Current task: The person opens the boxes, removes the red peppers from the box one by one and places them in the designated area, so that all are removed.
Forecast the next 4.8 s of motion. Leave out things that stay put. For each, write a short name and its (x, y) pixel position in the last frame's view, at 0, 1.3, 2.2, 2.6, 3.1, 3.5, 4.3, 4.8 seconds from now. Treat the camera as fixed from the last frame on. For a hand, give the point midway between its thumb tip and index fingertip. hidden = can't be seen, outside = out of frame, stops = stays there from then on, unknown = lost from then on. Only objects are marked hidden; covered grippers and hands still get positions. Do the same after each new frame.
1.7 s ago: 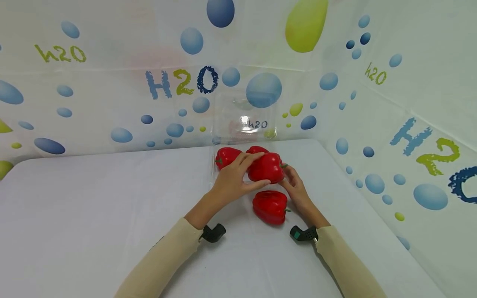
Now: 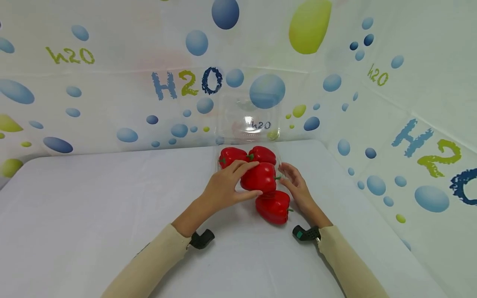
red bell pepper: (259, 178) (249, 188) (242, 195) (240, 196) (239, 200) stops
left hand: (253, 179) (243, 189) (237, 194) (235, 195) (235, 199) (235, 199) (234, 199) (230, 195)

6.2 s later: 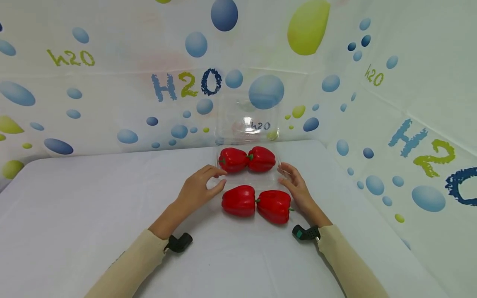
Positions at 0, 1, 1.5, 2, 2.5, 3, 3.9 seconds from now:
left hand: (219, 179) (221, 167) (221, 164) (222, 161) stops

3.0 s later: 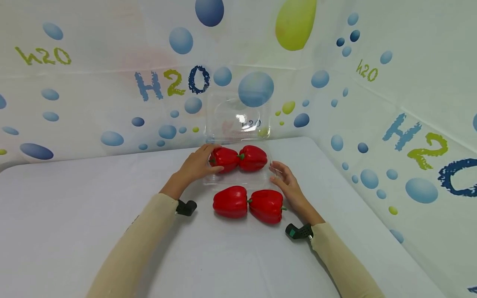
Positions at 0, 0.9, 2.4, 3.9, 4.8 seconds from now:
red bell pepper: (224, 160) (224, 163) (224, 165) (233, 166) (247, 171)
left hand: (216, 158) (216, 161) (212, 165) (222, 166) (234, 172)

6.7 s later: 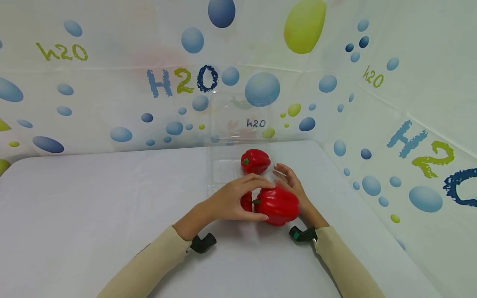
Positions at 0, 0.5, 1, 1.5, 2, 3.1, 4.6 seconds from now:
red bell pepper: (278, 204) (284, 214) (285, 223) (284, 232) (285, 241) (283, 249) (282, 250)
left hand: (263, 204) (267, 211) (269, 217) (270, 225) (273, 236) (273, 244) (273, 243)

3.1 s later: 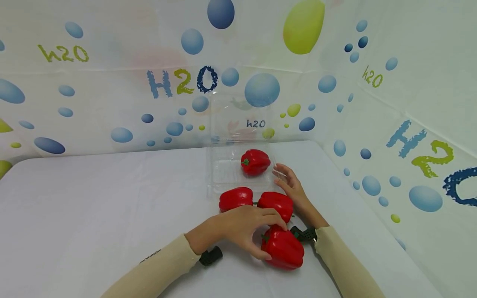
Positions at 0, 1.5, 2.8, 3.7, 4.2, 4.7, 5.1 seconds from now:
left hand: (272, 244) (272, 243) (265, 223) (249, 198) (247, 189) (244, 181) (241, 175)

